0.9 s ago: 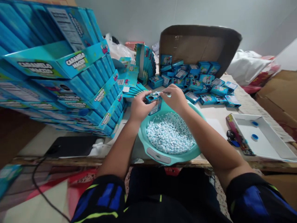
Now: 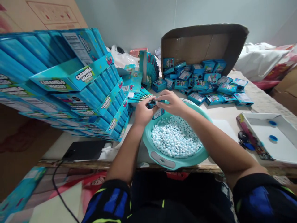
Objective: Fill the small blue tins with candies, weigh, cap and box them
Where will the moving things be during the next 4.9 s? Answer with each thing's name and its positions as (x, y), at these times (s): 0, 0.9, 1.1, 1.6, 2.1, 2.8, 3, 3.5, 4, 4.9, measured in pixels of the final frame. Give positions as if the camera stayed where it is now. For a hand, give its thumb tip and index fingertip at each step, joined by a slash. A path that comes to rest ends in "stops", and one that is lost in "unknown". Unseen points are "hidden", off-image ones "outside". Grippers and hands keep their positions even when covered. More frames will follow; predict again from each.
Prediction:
small blue candy tin: (155, 108) (157, 110) (157, 109) (156, 108) (156, 108) (155, 110) (155, 107) (161, 102) (241, 119) (238, 125)
left hand: (161, 105)/(157, 98) (157, 107)/(157, 98) (157, 106)/(156, 96) (160, 107)/(152, 93) (160, 107)/(153, 94) (158, 109)/(154, 94) (159, 106)/(151, 93) (162, 106)/(151, 91) (167, 107)/(163, 106) unknown
right hand: (156, 103)/(153, 103) (155, 108)/(151, 102) (155, 109)/(150, 102) (155, 109)/(152, 100) (155, 109)/(151, 101) (155, 109)/(149, 102) (155, 107)/(152, 95) (158, 96)/(162, 94) (242, 115)/(245, 114) (289, 157)/(267, 140)

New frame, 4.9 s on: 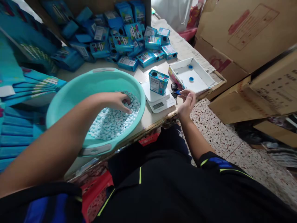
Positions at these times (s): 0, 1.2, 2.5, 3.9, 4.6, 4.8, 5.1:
right hand: (191, 94)/(182, 88) (183, 94)/(179, 95) (178, 95)/(175, 96) stops

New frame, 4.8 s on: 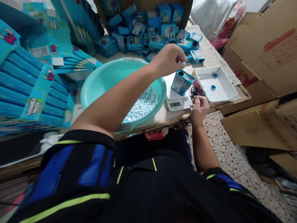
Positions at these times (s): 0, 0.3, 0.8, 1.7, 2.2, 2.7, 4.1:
left hand: (184, 66)/(185, 65) (182, 65)/(185, 62) (180, 65)/(182, 61) (175, 45)/(175, 40) (183, 70)/(183, 70) (182, 67)/(183, 67) (184, 73)/(185, 76)

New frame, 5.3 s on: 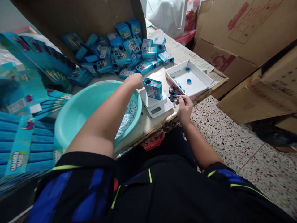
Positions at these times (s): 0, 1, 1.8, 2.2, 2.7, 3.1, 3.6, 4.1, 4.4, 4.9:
left hand: (145, 90)/(141, 85) (130, 117)/(126, 112) (122, 128)/(123, 128) (120, 125)/(122, 124) (128, 87)/(126, 88) (144, 82)/(145, 81) (135, 81)/(135, 82) (126, 104)/(123, 107) (129, 114)/(125, 111) (137, 87)/(135, 85)
right hand: (180, 97)/(176, 97) (175, 101)/(172, 102) (172, 102)/(169, 102) (171, 101)/(168, 102) (173, 101)/(169, 102) (173, 101)/(169, 102) (173, 101)/(170, 102) (174, 101)/(171, 102) (174, 101)/(171, 102) (176, 99)/(173, 98)

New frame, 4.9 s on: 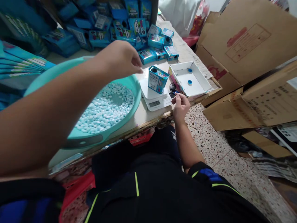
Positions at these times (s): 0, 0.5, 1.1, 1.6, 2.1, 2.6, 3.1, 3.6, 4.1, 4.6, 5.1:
small blue candy tin: (158, 80) (158, 80) (158, 80) (158, 80) (158, 80) (158, 80) (158, 80) (158, 80) (156, 80) (152, 70) (155, 78)
left hand: (142, 72)/(138, 70) (159, 70)/(158, 68) (156, 64)/(153, 60) (155, 61)/(147, 60) (157, 68)/(151, 71) (160, 60)/(153, 63) (119, 89)/(116, 90) (118, 103)/(115, 103) (121, 100)/(119, 100) (107, 74)/(106, 60) (111, 110)/(107, 96)
right hand: (178, 96)/(174, 95) (180, 97)/(175, 96) (179, 97)/(174, 97) (178, 97)/(174, 98) (177, 97)/(173, 98) (177, 98)/(173, 98) (179, 98)/(175, 98) (165, 80)/(163, 66) (154, 80)/(157, 66) (153, 75)/(162, 50) (159, 82)/(169, 60)

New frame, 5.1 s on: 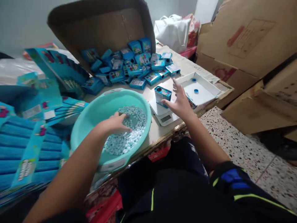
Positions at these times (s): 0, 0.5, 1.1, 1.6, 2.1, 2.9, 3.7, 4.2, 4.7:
small blue candy tin: (163, 97) (163, 97) (163, 97) (164, 102) (154, 103) outside outside stops
left hand: (132, 132)/(127, 120) (130, 131)/(126, 128) (123, 125)/(121, 126) (98, 114)/(98, 112) unknown
right hand: (167, 100)/(171, 81) (184, 109)/(181, 107) (185, 110)/(182, 108) (164, 111)/(165, 97) (150, 98)/(150, 95) unknown

